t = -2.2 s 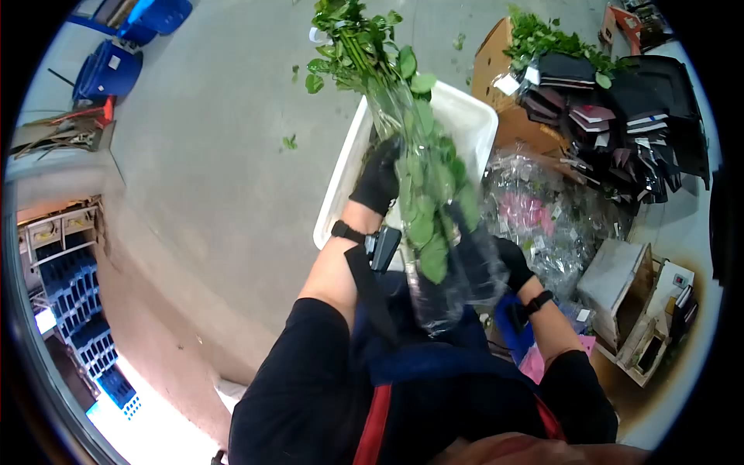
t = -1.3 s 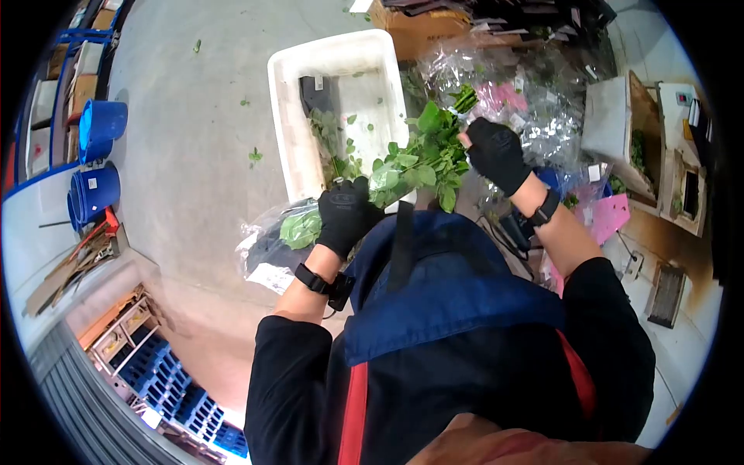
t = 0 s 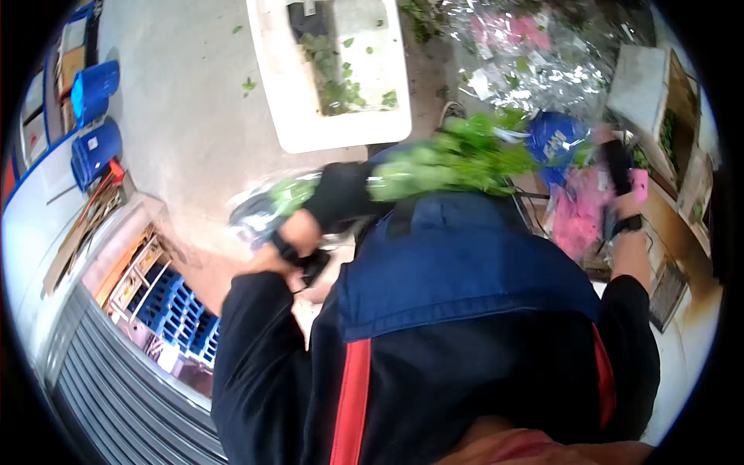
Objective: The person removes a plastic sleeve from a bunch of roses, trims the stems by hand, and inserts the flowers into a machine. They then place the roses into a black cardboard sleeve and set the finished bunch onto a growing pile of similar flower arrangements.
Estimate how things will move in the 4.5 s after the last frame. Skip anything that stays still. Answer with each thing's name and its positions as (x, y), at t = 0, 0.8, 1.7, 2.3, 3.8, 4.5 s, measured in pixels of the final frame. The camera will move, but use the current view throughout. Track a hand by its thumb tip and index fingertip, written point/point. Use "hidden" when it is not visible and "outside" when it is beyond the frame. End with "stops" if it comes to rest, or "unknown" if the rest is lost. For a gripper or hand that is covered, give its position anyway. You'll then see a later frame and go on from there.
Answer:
leafy rose bunch in black cardboard wrap: (389, 180) (385, 136) outside outside hidden (617, 169)
clear plastic flower sleeve: (273, 209) (266, 152) (514, 83) (574, 163) (577, 224) hidden
left hand: (368, 198)/(363, 179) (371, 160)/(364, 133) (481, 22)/outside unknown
right hand: (584, 153)/(585, 152) (521, 120)/(513, 127) (525, 59)/(546, 6) (580, 127)/(598, 96) (593, 252)/(597, 244) (618, 193)/(625, 188)

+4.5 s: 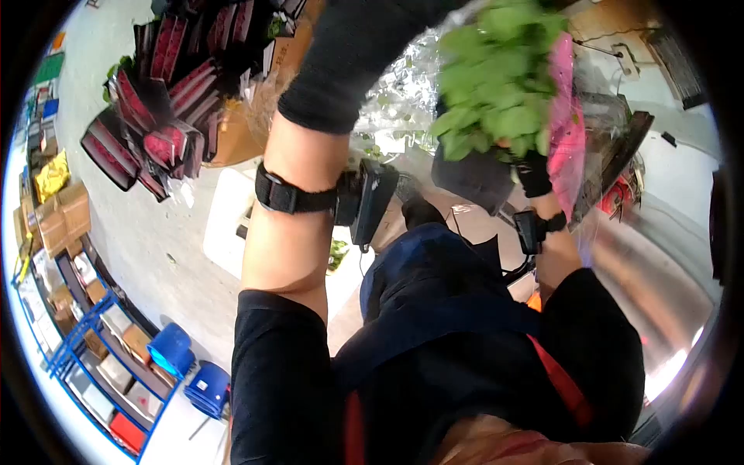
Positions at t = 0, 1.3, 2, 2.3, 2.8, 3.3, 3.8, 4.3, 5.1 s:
leafy rose bunch in black cardboard wrap: (491, 105) hidden hidden hidden (538, 100) stops
slim rose bunch in black cardboard wrap: hidden (297, 256) (275, 318) (259, 342) (243, 290) outside (196, 56) (224, 98) outside
clear plastic flower sleeve: hidden (300, 239) (289, 286) (308, 309) (347, 234) (530, 136) hidden hidden hidden
white stem band: hidden (302, 286) (278, 337) (223, 311) (172, 210) hidden outside outside hidden
white plastic tub: (279, 232) (304, 268) (292, 230) stops
left hand: outside (320, 309)/(330, 305) (267, 340)/(265, 332) (228, 342)/(224, 333) (172, 280)/(179, 256) unknown
right hand: (506, 135)/(511, 115) (263, 252)/(259, 250) (274, 299)/(271, 296) (262, 350)/(237, 338) (288, 272)/(262, 271) (593, 176)/(595, 172) unknown

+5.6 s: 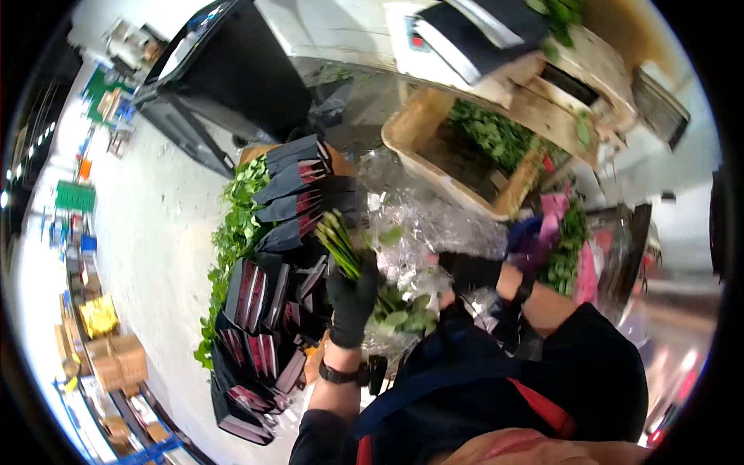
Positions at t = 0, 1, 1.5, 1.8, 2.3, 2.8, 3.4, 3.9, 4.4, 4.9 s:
leafy rose bunch in black cardboard wrap: (560, 273) (560, 273) (550, 300) (566, 308) (529, 259) (565, 162) (554, 173) (452, 299) outside (389, 461)
slim rose bunch in black cardboard wrap: (395, 308) (566, 316) (558, 304) (553, 297) (544, 285) stops
left hand: (367, 261)/(370, 255) (509, 274)/(510, 274) (547, 312)/(546, 303) (552, 319)/(553, 310) (512, 303)/(520, 276) (563, 157)/(562, 150) (552, 168)/(554, 159) (429, 334)/(430, 316) outside outside
right hand: (446, 302)/(427, 258) (559, 337)/(555, 336) (556, 334)/(561, 327) (570, 351)/(574, 341) (542, 318)/(549, 306) (608, 184)/(596, 178) (592, 191)/(591, 185) (454, 347)/(450, 341) (454, 384)/(457, 380) (401, 401)/(402, 397)

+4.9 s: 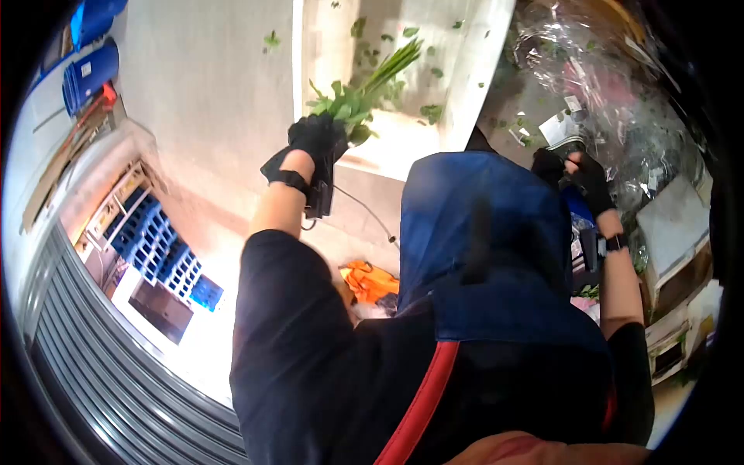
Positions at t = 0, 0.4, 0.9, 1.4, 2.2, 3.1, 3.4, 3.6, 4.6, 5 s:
leafy rose bunch in black cardboard wrap: (337, 116) (319, 126) (339, 103) (386, 79) (674, 255) hidden hidden hidden hidden hidden
white plastic tub: (395, 70) (399, 71) (410, 38) outside stops
pink rose bunch in black cardboard wrap: hidden hidden hidden hidden hidden (681, 358) (662, 365) (657, 370) (654, 361) (665, 346)
left hand: (340, 127)/(329, 125) (321, 147)/(313, 143) (334, 116)/(332, 106) (352, 98)/(359, 99) (668, 271)/(667, 260) unknown
right hand: (568, 165)/(569, 163) (465, 98)/(473, 98) (491, 3)/outside (420, 108)/(424, 111) (676, 293)/(673, 287) (665, 387)/(671, 375) (641, 390)/(645, 379) (638, 396)/(644, 382) (645, 382)/(649, 373) (655, 359)/(658, 361)

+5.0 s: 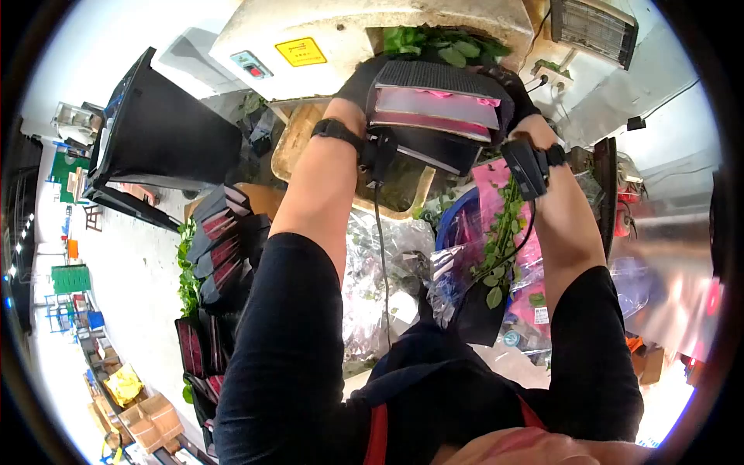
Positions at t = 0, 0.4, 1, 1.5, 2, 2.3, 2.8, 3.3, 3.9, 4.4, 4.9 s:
slim rose bunch in black cardboard wrap: (494, 273) (494, 273) (494, 273) (494, 273) (494, 273) (494, 273) (494, 273) (494, 273) (493, 275) (436, 348) (439, 251)
pink rose bunch in black cardboard wrap: (439, 72) (425, 215) (353, 460) (369, 463) (368, 444) (374, 439) stops
black-wrapped rose bunch with blue dot: hidden hidden hidden hidden (232, 452) (232, 452) (223, 456) (269, 421) (406, 329) (398, 342) (420, 237)
left hand: (409, 71)/(412, 64) (397, 225)/(396, 201) outside outside (353, 464)/(358, 463) outside outside/(239, 464) (297, 458)/(280, 443) (374, 357)/(377, 335) (359, 366)/(367, 355) (382, 287)/(386, 254)
right hand: (473, 91)/(465, 75) (455, 236)/(448, 223) outside (364, 464)/outside (366, 426)/(366, 425) outside (209, 448)/(207, 441) (408, 352)/(412, 343) (484, 309)/(485, 302) (436, 381)/(430, 362) (457, 279)/(452, 273)

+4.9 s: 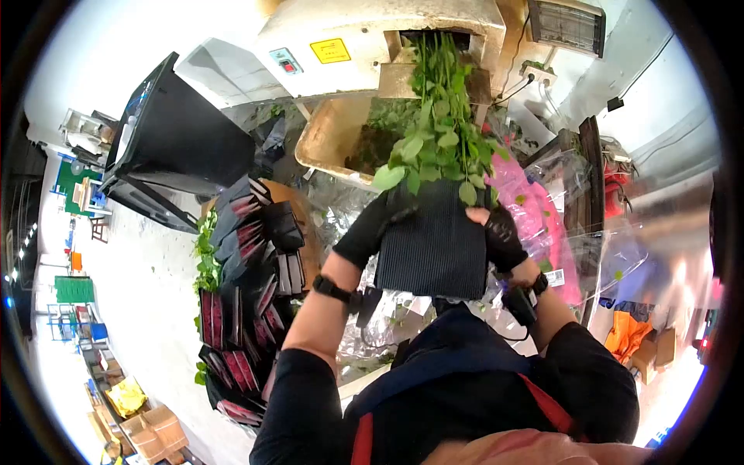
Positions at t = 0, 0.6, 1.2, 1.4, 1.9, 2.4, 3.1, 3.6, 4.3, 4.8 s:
slim rose bunch in black cardboard wrap: (453, 180) (454, 89) (395, 266) (347, 332) (367, 436) (391, 416) (391, 414) (407, 408) (407, 408) hidden
black-wrapped rose bunch with blue dot: (437, 174) (434, 74) (345, 312) (322, 405) outside (370, 444) (359, 434) (368, 425) outside hidden
left hand: (412, 207)/(412, 187) (421, 75)/(425, 73) (340, 348)/(326, 325) (334, 450)/(320, 435) outside (368, 442)/(362, 437) (368, 431)/(357, 431) (382, 425)/(362, 427) (299, 456)/(302, 448) (261, 437)/(261, 437)
right hand: (470, 214)/(465, 211) (472, 80)/(464, 83) (417, 307)/(408, 284) (377, 296)/(375, 287) (342, 442)/(346, 441) (399, 411)/(403, 410) (378, 396)/(379, 393) (397, 389)/(397, 386) (214, 371)/(215, 367) (210, 407)/(211, 398)

